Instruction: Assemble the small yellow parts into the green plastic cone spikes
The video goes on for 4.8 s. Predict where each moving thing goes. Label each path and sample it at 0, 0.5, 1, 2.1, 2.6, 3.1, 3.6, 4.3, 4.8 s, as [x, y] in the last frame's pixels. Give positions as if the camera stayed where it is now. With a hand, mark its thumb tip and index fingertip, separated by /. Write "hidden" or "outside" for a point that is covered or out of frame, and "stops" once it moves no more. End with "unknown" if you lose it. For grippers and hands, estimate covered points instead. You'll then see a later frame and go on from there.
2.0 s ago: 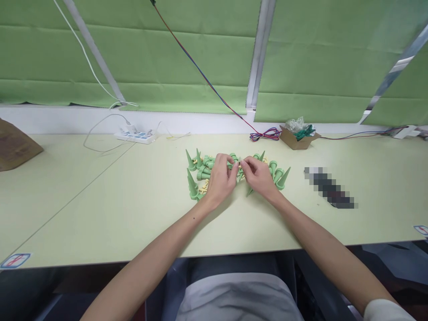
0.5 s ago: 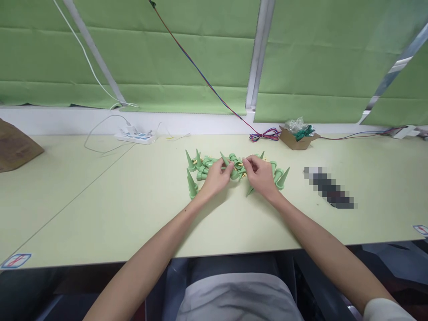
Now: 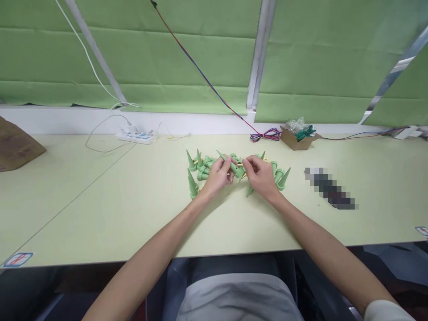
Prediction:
green plastic cone spike: [231, 165] [230, 163] [231, 162] [241, 166] [241, 166] [245, 172] [246, 175] [239, 167] [235, 168]
left hand: [233, 155]/[236, 164] [233, 154]/[235, 163] [236, 159]/[236, 165] [238, 176]/[249, 169] [238, 162]/[234, 165] [243, 162]/[240, 177] [245, 168]/[240, 179] [244, 174]/[238, 176] [241, 173]/[238, 175]

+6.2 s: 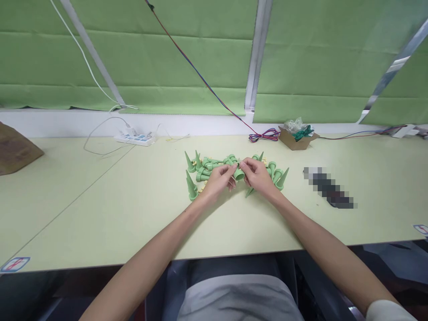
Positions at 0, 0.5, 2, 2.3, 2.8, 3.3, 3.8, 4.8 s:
left hand: [240, 164]/[234, 176] [242, 165]/[233, 175] [241, 166]/[234, 174] [241, 169]/[237, 171] [235, 161]/[232, 172] [236, 160]/[228, 184] [237, 162]/[234, 184] [239, 163]/[236, 182]

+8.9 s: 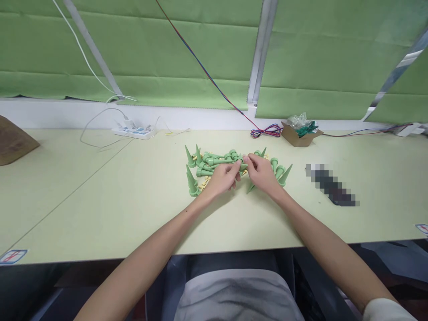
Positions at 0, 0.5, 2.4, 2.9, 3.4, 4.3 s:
left hand: [244, 160]/[239, 181] [243, 160]/[239, 181] [249, 166]/[239, 174] [246, 167]/[239, 171] [247, 169]/[238, 180] [240, 162]/[245, 176]

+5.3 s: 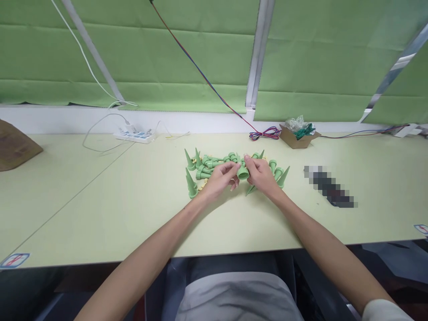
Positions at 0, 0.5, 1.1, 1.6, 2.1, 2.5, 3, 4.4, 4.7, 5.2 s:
green plastic cone spike: [243, 171] [241, 165] [241, 164] [242, 164] [241, 162] [240, 162] [242, 161] [237, 169] stops
left hand: [242, 163]/[240, 174] [246, 166]/[239, 171] [245, 167]/[239, 170] [243, 169]/[241, 170] [242, 168]/[241, 166] [241, 167]/[240, 167] [241, 168]/[241, 165] [235, 159]/[230, 180] stops
right hand: [244, 156]/[254, 172] [244, 156]/[255, 172] [243, 156]/[253, 174] [244, 156]/[253, 175] [243, 156]/[251, 176] [242, 157]/[251, 176] [243, 158]/[251, 177] [238, 161]/[248, 178] stops

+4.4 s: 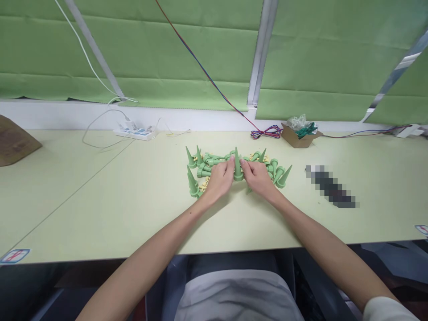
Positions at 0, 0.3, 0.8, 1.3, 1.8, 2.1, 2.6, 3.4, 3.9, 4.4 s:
green plastic cone spike: [238, 168] [238, 168] [239, 168] [245, 171] [246, 174] [246, 174] [246, 174] [244, 176] [242, 171] [242, 168]
left hand: [237, 157]/[232, 178] [237, 157]/[233, 182] [239, 159]/[234, 179] [246, 163]/[246, 169] [247, 166]/[246, 164] [247, 166]/[246, 165] [247, 166]/[244, 162] [246, 170]/[245, 156] [244, 165]/[239, 155] [246, 160]/[237, 181]
right hand: [240, 159]/[249, 176] [240, 160]/[249, 176] [241, 161]/[248, 177] [242, 163]/[250, 175] [242, 160]/[251, 173] [242, 160]/[250, 174] [242, 159]/[250, 174] [241, 155]/[251, 176] [251, 149]/[252, 172] [254, 149]/[252, 172]

